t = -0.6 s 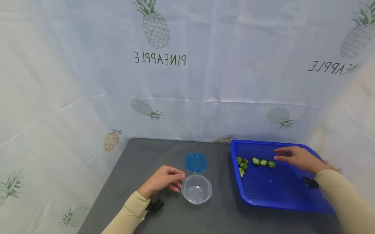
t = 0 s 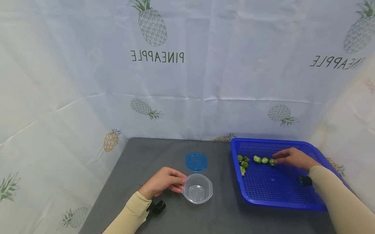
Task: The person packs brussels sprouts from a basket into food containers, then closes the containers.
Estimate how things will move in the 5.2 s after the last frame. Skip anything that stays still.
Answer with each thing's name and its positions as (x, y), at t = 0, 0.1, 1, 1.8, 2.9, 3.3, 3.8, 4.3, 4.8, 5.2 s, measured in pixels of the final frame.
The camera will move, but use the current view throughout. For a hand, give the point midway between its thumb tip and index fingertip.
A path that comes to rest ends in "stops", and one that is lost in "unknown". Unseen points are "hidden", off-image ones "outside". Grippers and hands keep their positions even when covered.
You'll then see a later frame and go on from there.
round green brussels sprout: (272, 162) (273, 162) (272, 162) (266, 158) (194, 174) (191, 183) (188, 192) stops
right hand: (276, 161) (276, 161) (275, 162) (267, 159) (194, 175) (190, 186) (187, 195) (191, 189) (242, 158) (267, 156)

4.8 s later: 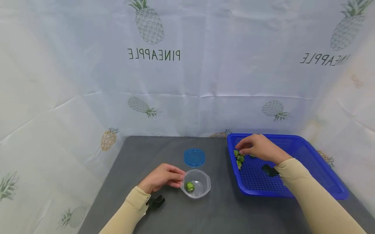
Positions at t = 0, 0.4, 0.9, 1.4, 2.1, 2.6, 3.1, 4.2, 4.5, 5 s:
small pale green brussels sprout: (259, 154) (259, 154) (259, 154) (259, 154) (259, 154) (261, 155) (258, 154) (195, 177) (196, 178) (194, 183)
right hand: (239, 153) (262, 150) (266, 154) (264, 154) (263, 155) (264, 156) (260, 155) (195, 179) (195, 180) (194, 182)

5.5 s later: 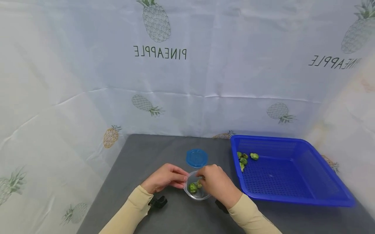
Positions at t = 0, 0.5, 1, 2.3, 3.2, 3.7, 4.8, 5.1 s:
green brussels sprout with pale base: (254, 156) (254, 156) (254, 156) (254, 155) (255, 157) (256, 159) (203, 182) (199, 186)
right hand: (198, 180) (239, 156) (261, 155) (259, 157) (259, 158) (259, 161) (204, 184) (199, 189)

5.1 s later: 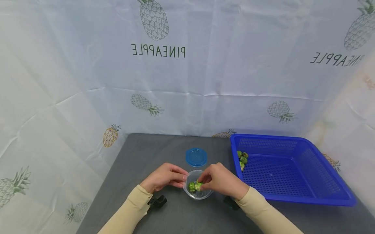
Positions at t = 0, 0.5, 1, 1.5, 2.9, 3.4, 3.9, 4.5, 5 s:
green brussels sprout with pale base: (199, 186) (195, 193) (200, 194) stops
dark green brussels sprout: (244, 160) (244, 160) (244, 160) hidden (244, 159) (244, 159) (252, 157) (252, 158) (226, 159)
right hand: (198, 190) (195, 198) (200, 189) (238, 159) (246, 161) (247, 161) (253, 159) (252, 158) (227, 161)

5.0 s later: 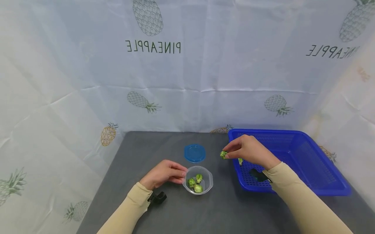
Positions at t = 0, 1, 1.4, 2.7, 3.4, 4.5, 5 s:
dark green brussels sprout: (224, 155) (201, 178) (202, 181) stops
right hand: (225, 156) (202, 181) (203, 181) (242, 157) (240, 159) (240, 160) (246, 158)

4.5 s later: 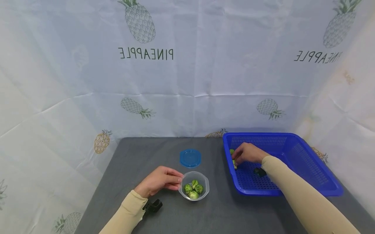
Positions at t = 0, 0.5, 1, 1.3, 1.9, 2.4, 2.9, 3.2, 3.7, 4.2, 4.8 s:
oblong light green brussels sprout: (235, 164) (240, 160) (241, 156) (223, 157) (194, 173) (190, 180) stops
right hand: (235, 164) (241, 161) (241, 155) (224, 156) (194, 173) (188, 181) (189, 180) (203, 169) (237, 151) (244, 153) (242, 155)

